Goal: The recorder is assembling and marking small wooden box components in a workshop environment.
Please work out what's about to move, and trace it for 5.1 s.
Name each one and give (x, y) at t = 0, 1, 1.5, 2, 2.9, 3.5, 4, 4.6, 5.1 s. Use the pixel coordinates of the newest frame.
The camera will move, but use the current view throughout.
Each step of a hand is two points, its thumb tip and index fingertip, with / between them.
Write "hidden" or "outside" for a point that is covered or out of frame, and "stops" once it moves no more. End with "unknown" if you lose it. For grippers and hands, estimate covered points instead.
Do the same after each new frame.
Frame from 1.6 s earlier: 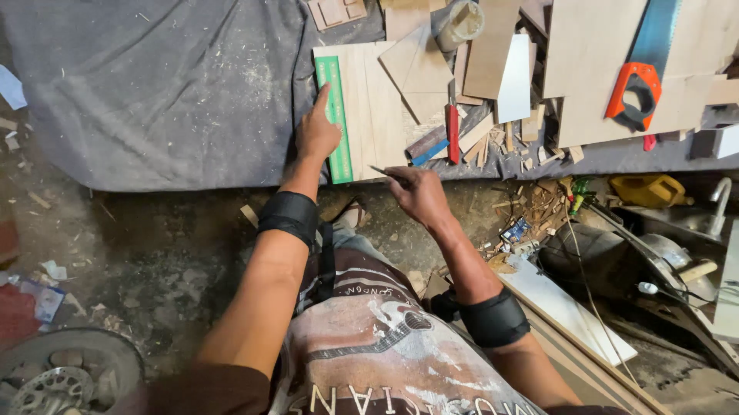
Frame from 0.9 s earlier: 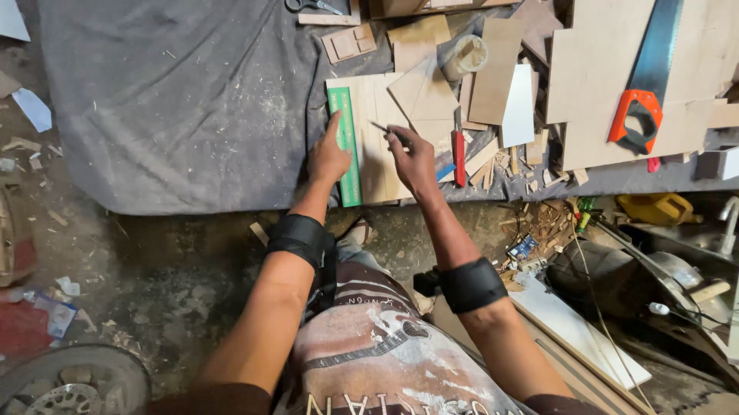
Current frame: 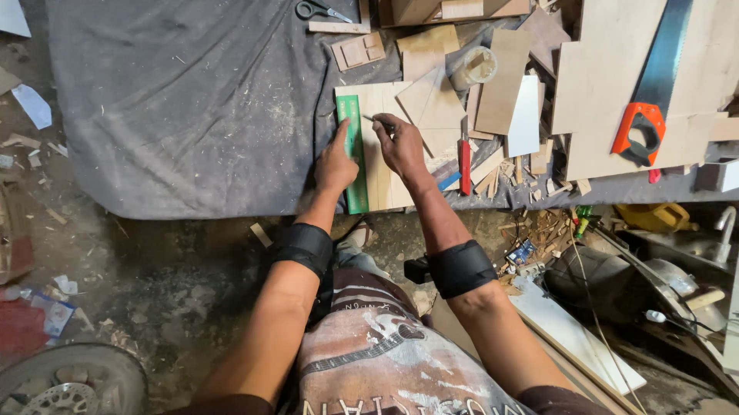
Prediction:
green plastic ruler: (352, 153) (329, 173) (337, 91) (304, 138) (364, 152) (376, 152) (386, 159) stops
dark pen: (379, 122) (424, 190) (430, 198) (426, 188) (395, 185) (397, 194) (396, 201) (420, 171) (392, 210)
rectangular plywood panel with marked lines: (379, 148) (379, 148) (386, 142) (366, 162) (338, 148) (337, 143) (338, 150) (335, 154) (331, 153)
gray and blue sanding block: (447, 175) (447, 175) (447, 175) (447, 175) (447, 175) (447, 175) (447, 175) (462, 178) (450, 176)
left hand: (352, 161)/(345, 118) (329, 182)/(327, 174) (344, 120)/(315, 88) (307, 162)/(286, 152) (370, 168)/(356, 129) (374, 188)/(377, 136) (384, 193)/(387, 135) (385, 187)/(386, 137) (368, 196)/(380, 134)
right hand: (375, 123)/(376, 117) (419, 192)/(425, 183) (419, 203)/(416, 201) (419, 187)/(422, 184) (377, 202)/(406, 165) (386, 209)/(402, 177) (373, 221)/(396, 178) (415, 175)/(429, 151) (381, 222)/(387, 186)

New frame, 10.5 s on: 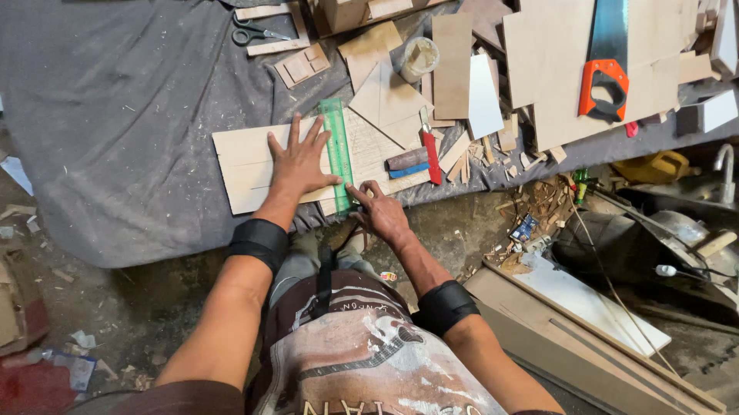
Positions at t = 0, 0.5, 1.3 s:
dark pen: (358, 205) (384, 133) (367, 132)
right hand: (352, 216)/(347, 186) (379, 121)/(370, 134) (359, 132)/(357, 128)

